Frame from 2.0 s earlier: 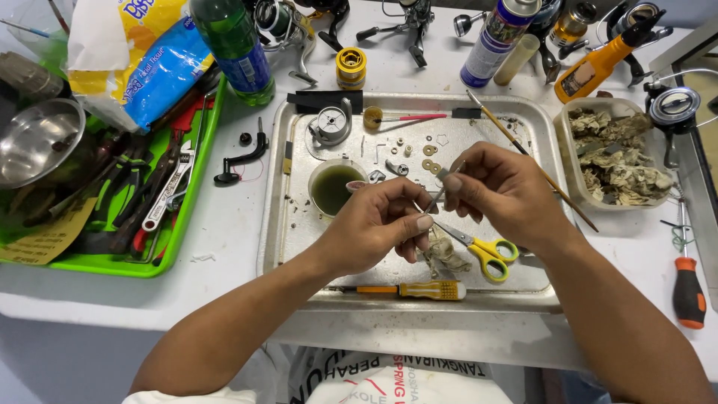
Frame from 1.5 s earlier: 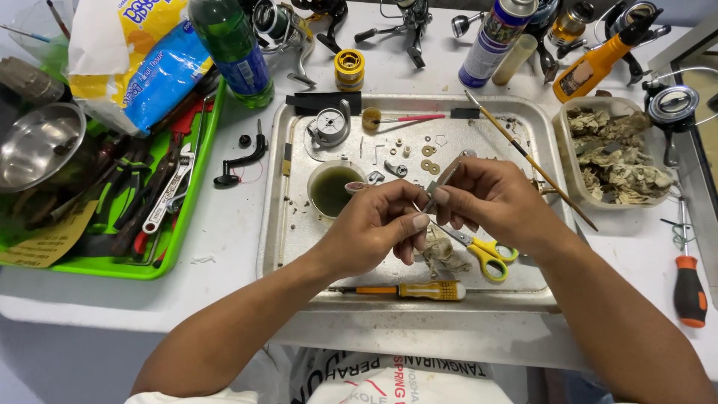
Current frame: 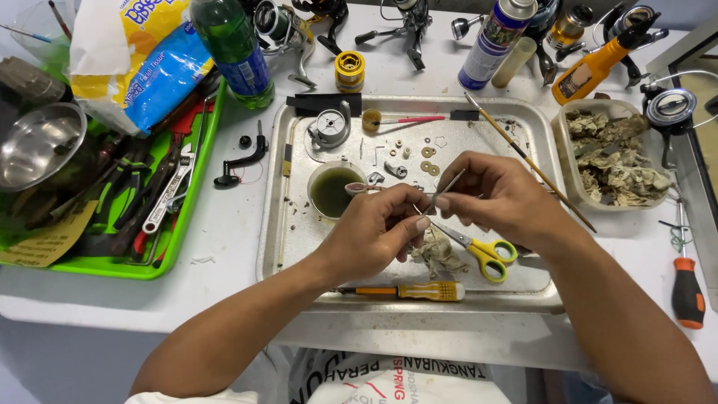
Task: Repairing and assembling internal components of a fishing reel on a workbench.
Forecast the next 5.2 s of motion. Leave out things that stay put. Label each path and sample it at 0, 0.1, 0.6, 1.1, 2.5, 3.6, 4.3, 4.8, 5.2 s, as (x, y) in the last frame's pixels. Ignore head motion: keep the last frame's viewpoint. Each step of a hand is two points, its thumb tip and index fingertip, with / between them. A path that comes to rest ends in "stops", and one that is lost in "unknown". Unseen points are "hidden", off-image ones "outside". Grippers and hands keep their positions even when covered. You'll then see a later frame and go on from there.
small gray sandpaper piece: (435, 200) (433, 204) (442, 186) (428, 204) (454, 166) (453, 175) (462, 165) (430, 200) (434, 190)
right hand: (440, 206)/(440, 191) (437, 210)/(435, 199) (445, 186)/(440, 190) (430, 207)/(432, 199) (447, 170)/(450, 175) (451, 180)/(447, 169) (459, 172)/(462, 173) (427, 205)/(428, 200) (436, 195)/(443, 192)

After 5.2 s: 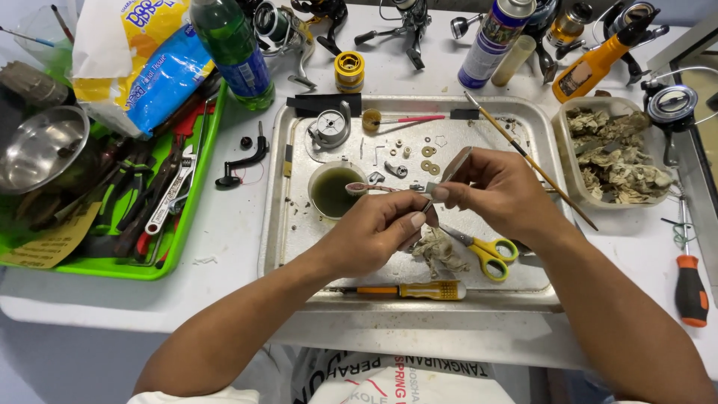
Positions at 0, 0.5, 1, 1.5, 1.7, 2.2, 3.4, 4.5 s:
thin metal reel shaft: (441, 190) (424, 187) (394, 175) (421, 219) (429, 212) (436, 205) stops
small gray sandpaper piece: (434, 189) (453, 181) (431, 199) (431, 194) (436, 183) (444, 171) (433, 176) (436, 175)
left hand: (419, 215)/(438, 224) (407, 191)/(412, 199) (399, 177)/(404, 173) (426, 217)/(433, 212) (430, 226)/(436, 211) (432, 226)/(438, 214) stops
right hand: (436, 193)/(442, 190) (454, 189)/(462, 191) (438, 198)/(434, 196) (433, 201)/(437, 195) (436, 194)/(440, 190) (446, 175)/(444, 188) (430, 182)/(434, 190) (434, 179)/(430, 191)

